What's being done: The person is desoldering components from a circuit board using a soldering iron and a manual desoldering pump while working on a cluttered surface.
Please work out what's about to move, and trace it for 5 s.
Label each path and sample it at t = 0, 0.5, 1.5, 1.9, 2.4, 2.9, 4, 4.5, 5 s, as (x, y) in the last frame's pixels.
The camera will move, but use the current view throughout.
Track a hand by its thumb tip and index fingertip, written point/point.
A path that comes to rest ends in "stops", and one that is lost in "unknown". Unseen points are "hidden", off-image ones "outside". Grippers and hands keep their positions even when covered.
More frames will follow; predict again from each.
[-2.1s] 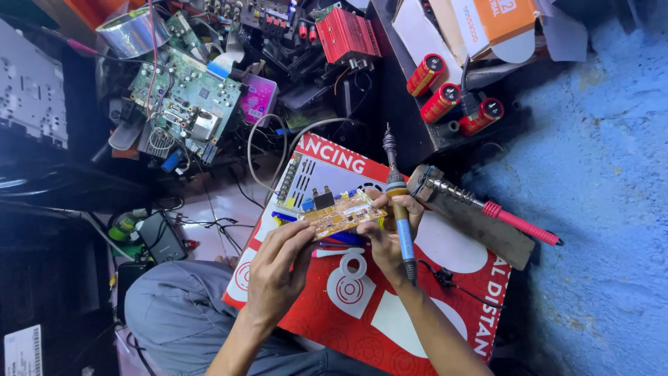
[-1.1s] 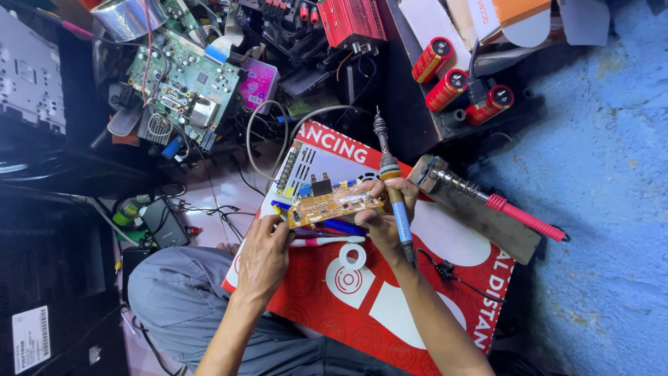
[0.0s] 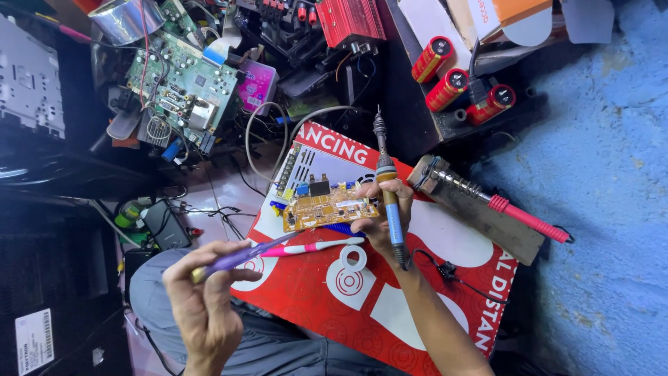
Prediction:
blue-handled soldering iron: (388, 186) (379, 184) (374, 186) stops
purple tester screwdriver: (242, 256) hidden (307, 251) (324, 294) (336, 285) (323, 225) (345, 293) (329, 279) (313, 229)
left hand: (215, 273)/(208, 258) (282, 243)/(269, 230) (317, 228)/(313, 224) (324, 248)/(317, 235) (327, 247)/(319, 236) (304, 226)/(300, 215) (334, 239)/(327, 234) (320, 240)/(309, 223) (306, 225)/(300, 218)
right hand: (357, 228)/(382, 190) (360, 229)/(373, 190) (350, 230)/(364, 192) (355, 234)/(366, 194) (357, 232)/(367, 193) (355, 233)/(366, 196) stops

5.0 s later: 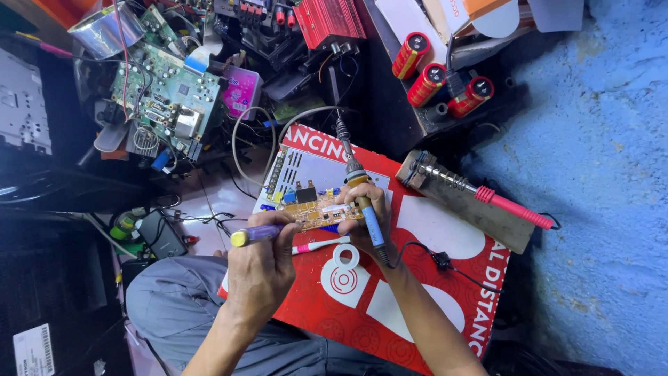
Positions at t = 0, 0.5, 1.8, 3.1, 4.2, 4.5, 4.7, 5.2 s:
green and tan circuit board: (318, 211) (315, 211) (316, 217) (323, 237) (320, 200) (356, 204) (362, 209) (356, 192)
blue-handled soldering iron: (359, 187) (358, 185) (358, 189) (342, 156) (340, 123) (364, 114) stops
purple tester screwdriver: (261, 233) (289, 250) (296, 220) (283, 200) (276, 182) (308, 206) (325, 209) (328, 207)
left hand: (292, 228)/(287, 221) (308, 239)/(301, 229) (305, 241)/(291, 224) (301, 212)/(301, 217) (292, 194)/(296, 198) (327, 218)/(334, 214) (343, 222)/(346, 224) (355, 226)/(345, 225)
right hand: (343, 234)/(353, 198) (342, 234)/(353, 196) (343, 230)/(351, 199) (314, 173)/(335, 160) (333, 135)/(327, 135) (381, 127)/(361, 127) (388, 128)/(364, 128) (376, 128)/(358, 129)

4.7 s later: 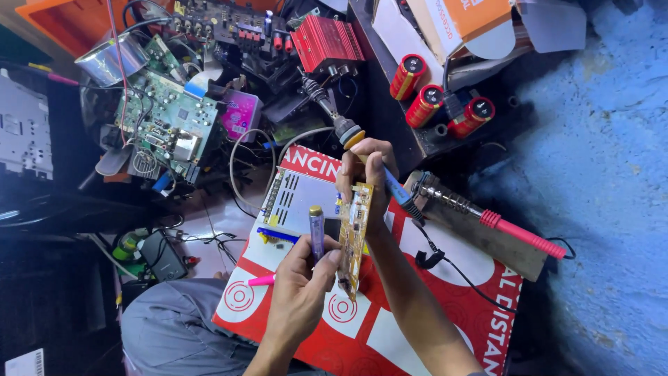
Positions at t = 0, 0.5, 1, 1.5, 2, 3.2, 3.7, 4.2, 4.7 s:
green and tan circuit board: (354, 240) (347, 222) (327, 215) (319, 217) (312, 216) (306, 218) (306, 219) (303, 221) (326, 195)
blue-handled soldering iron: (357, 142) (355, 141) (333, 140) (326, 145) (327, 151) (311, 157) (311, 158) (307, 164) (405, 139)
purple tester screwdriver: (317, 238) (319, 238) (291, 222) (286, 228) (286, 228) (270, 240) (270, 240) (265, 240) (263, 232)
left hand: (335, 252)/(339, 254) (347, 258)/(338, 256) (308, 225)/(310, 226) (300, 228)/(302, 229) (298, 229)/(298, 233) (290, 234)/(292, 237) (289, 235)/(292, 236) (285, 235)/(287, 236) (289, 229)/(290, 232)
right hand: (380, 156)/(356, 156) (365, 157)/(348, 157) (317, 161)/(322, 145) (302, 175)/(311, 151) (317, 185)/(315, 160) (295, 186)/(300, 167) (293, 190)/(300, 169) (289, 198)/(295, 172) (415, 176)/(413, 142)

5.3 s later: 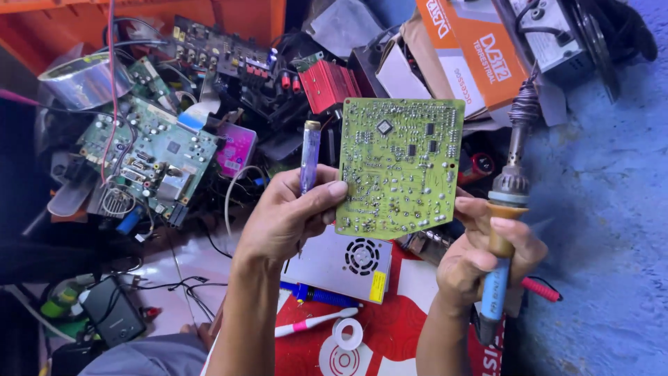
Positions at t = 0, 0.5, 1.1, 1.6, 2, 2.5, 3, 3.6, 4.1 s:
green and tan circuit board: (399, 167) (431, 170) (436, 168) (436, 168) (438, 170) (435, 173) (438, 172) stops
blue-handled soldering iron: (507, 215) (546, 213) (552, 213) (552, 211) (556, 215) (551, 212) (559, 215) (561, 219) (564, 221)
purple tester screwdriver: (308, 178) (343, 186) (344, 184) (345, 185) (343, 187) stops
left hand: (343, 187)/(343, 189) (375, 197)/(376, 199) (378, 198)/(376, 197) (380, 200)/(375, 203) (380, 203)/(377, 205) (379, 207)/(378, 208) (382, 205)/(380, 207) (379, 201)/(380, 203) (381, 202)/(384, 203)
right hand: (488, 260)/(505, 228) (471, 229)/(547, 228) (482, 226)/(554, 230) (482, 225)/(554, 227) (483, 227)/(558, 232) (484, 227)/(554, 228) (486, 228)/(560, 233) (485, 230)/(560, 237) (487, 230)/(568, 239)

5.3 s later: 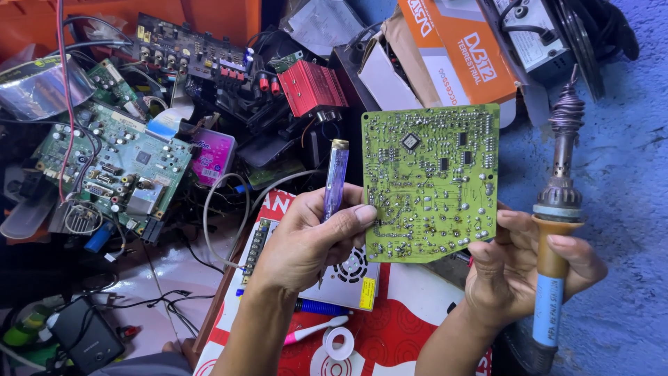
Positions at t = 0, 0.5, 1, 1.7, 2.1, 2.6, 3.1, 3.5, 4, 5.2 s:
green and tan circuit board: (430, 182) (368, 212) (319, 244) (312, 249) stops
blue-handled soldering iron: (556, 230) (559, 236) (396, 241) (397, 238) (395, 239) (389, 243) (404, 242) (394, 243) (392, 249) (369, 267)
purple tester screwdriver: (333, 200) (293, 222) (267, 252) (261, 260) (339, 342) outside stops
blue and yellow desoldering pump: (317, 307) (317, 307) (317, 307) (317, 307) (317, 307) (303, 310) (308, 341) (211, 320) (309, 341) (258, 305)
left hand: (371, 212)/(369, 211) (323, 236)/(323, 238) (293, 263)/(293, 266) (285, 271)/(276, 264) (341, 351)/(341, 334) (283, 313)/(287, 307) (282, 338)/(285, 318) (251, 297)/(248, 285) (287, 355)/(300, 326) (269, 291)/(258, 255)
right hand: (482, 240)/(563, 246) (586, 303)/(572, 247) (407, 247)/(403, 234) (431, 237)/(399, 225) (412, 239)/(393, 236) (406, 244)/(386, 234) (424, 245)/(404, 233) (414, 244)/(395, 233) (398, 270)/(397, 252) (374, 298)/(370, 269)

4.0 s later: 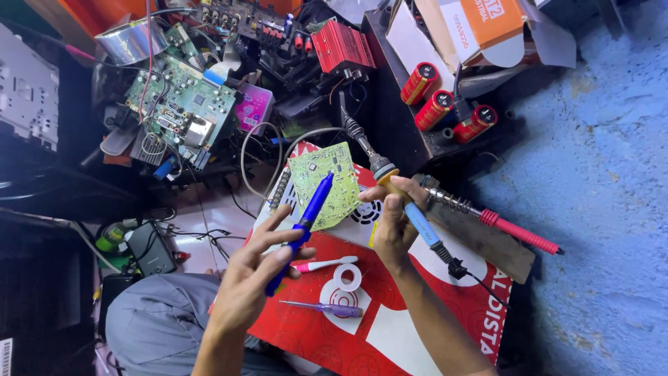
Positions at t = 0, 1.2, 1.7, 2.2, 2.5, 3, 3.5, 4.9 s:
green and tan circuit board: (323, 185) (323, 185) (323, 185) (326, 189) (326, 187) (333, 186) (332, 183) (338, 188)
blue-handled soldering iron: (390, 180) (369, 195) (378, 194) (381, 185) (398, 184) (405, 184) (393, 164) (391, 186)
blue and yellow desoldering pump: (302, 229) (268, 207) (245, 193) (282, 179) (284, 141) (293, 138) (290, 136) (299, 148)
left hand: (288, 251)/(303, 235) (281, 205)/(276, 179) (244, 179)/(261, 194) (303, 189)/(284, 183) (303, 166)/(296, 157) (313, 163)/(309, 154) (311, 165)/(307, 158) (319, 166)/(311, 161)
right hand: (394, 198)/(395, 183) (370, 221)/(371, 199) (379, 216)/(379, 195) (387, 203)/(385, 186) (410, 196)/(409, 181) (420, 184)/(413, 178) (393, 164)/(396, 155) (401, 173)/(392, 179)

